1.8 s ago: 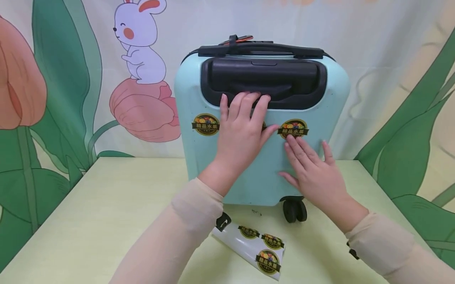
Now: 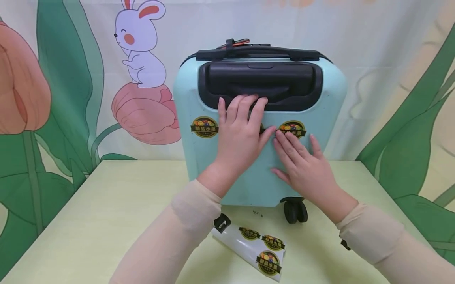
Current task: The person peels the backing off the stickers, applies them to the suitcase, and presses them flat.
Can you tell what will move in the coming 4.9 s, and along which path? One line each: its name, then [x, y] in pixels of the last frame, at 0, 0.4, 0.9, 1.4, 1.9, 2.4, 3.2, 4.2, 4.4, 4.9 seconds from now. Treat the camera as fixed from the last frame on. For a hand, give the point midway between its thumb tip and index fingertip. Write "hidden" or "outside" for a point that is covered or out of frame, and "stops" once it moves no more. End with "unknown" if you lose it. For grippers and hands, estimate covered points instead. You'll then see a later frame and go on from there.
right hand: [270, 154] [282, 150] [273, 154] [277, 150] [277, 150] [277, 148] [271, 146] [270, 147] [267, 151] [286, 149]

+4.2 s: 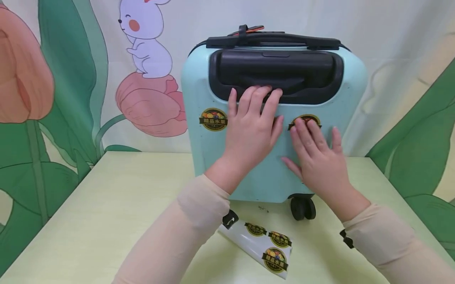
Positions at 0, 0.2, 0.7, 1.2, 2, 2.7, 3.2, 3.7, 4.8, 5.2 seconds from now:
round black and gold fruit sticker: [255, 229] [255, 229] [255, 229] [255, 229] [255, 229] [258, 234] [255, 231] [256, 225] [255, 220] [257, 219]
left hand: [275, 106] [275, 106] [274, 107] [275, 135] [250, 213] [239, 218] [242, 232] [249, 230] [253, 226] [250, 225]
right hand: [282, 142] [278, 147] [298, 144] [298, 165] [266, 220] [259, 223] [255, 220] [249, 227] [252, 224] [255, 221]

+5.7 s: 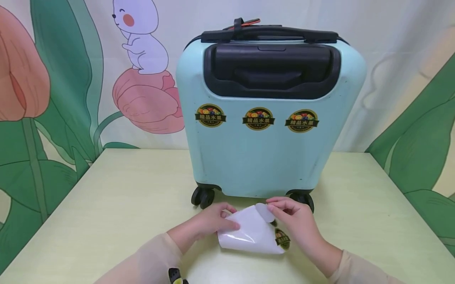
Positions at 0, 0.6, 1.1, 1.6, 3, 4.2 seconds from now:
round black and gold fruit sticker: [265, 212] [267, 210] [262, 206] [260, 197] [244, 188] [231, 156]
left hand: [238, 214] [238, 204] [259, 207] [250, 196] [227, 178] [201, 129]
right hand: [264, 202] [268, 199] [261, 200] [261, 200] [255, 190] [245, 162]

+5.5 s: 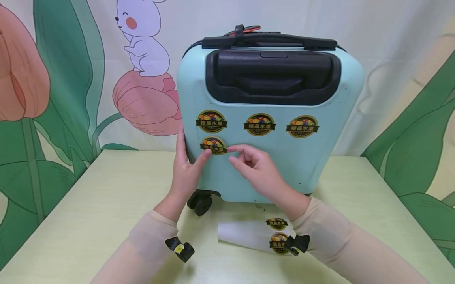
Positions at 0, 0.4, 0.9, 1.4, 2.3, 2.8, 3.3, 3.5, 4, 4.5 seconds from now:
right hand: [228, 154] [228, 154] [227, 153] [226, 154] [225, 154] [225, 155] [225, 154] [226, 154] [262, 123] [269, 109]

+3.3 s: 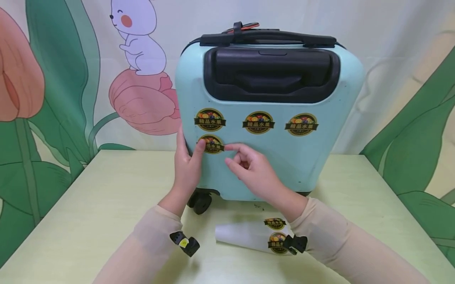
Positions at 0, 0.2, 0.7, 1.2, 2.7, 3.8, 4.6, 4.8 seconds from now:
left hand: [199, 128] [197, 128] [196, 129] [193, 135] [215, 161] [223, 167] [225, 151] [226, 155]
right hand: [224, 154] [225, 154] [261, 122] [268, 108] stops

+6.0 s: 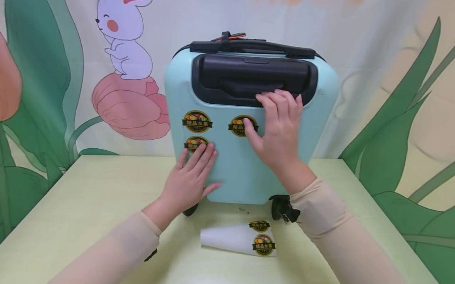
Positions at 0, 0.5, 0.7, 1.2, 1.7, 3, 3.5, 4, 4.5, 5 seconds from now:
white sticker backing sheet: [239, 238] [239, 238] [239, 238] [239, 238] [239, 238] [246, 237] [235, 227] [230, 220] [224, 221] [221, 223]
left hand: [219, 165] [212, 156] [219, 165] [219, 164] [210, 165] [237, 228] [249, 236] [245, 227] [242, 224] [244, 223]
right hand: [251, 110] [251, 110] [250, 110] [250, 110] [249, 111] [266, 222] [256, 214] [255, 210] [250, 217] [242, 224]

